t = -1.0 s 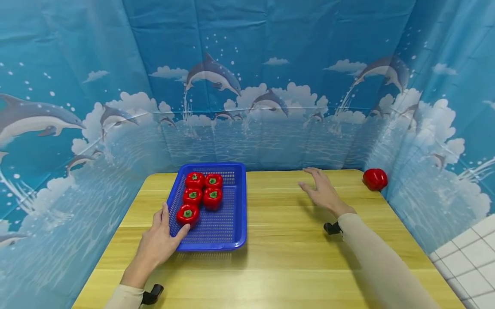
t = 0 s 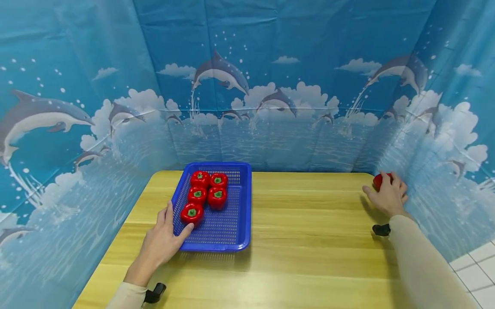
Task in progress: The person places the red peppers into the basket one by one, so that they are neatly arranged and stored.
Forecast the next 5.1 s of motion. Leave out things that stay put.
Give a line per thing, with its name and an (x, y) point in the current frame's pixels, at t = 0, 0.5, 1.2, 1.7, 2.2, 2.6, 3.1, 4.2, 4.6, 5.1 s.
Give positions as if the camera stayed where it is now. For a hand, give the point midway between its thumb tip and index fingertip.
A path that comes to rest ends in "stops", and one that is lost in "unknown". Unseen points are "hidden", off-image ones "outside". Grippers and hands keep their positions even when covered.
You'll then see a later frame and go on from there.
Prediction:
red bell pepper: (382, 182) (379, 184) (371, 189) (363, 190) (351, 190) (338, 191) (306, 194) (258, 189) (245, 189) (228, 192)
right hand: (381, 177) (386, 180) (375, 185) (367, 185) (354, 185) (340, 186) (310, 193) (261, 189) (248, 188) (231, 192)

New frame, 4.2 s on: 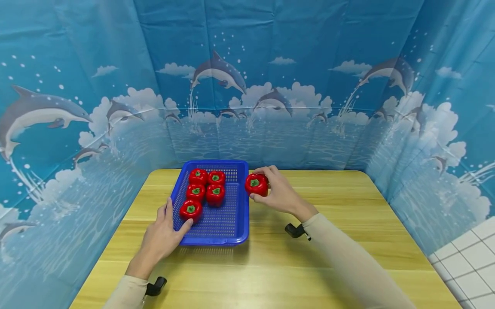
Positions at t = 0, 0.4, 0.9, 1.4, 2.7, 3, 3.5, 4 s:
red bell pepper: (257, 185) (244, 184) (228, 188) (217, 203) (212, 215) stops
right hand: (259, 185) (246, 184) (230, 188) (221, 201) (218, 207) (219, 204) (237, 207) (281, 203)

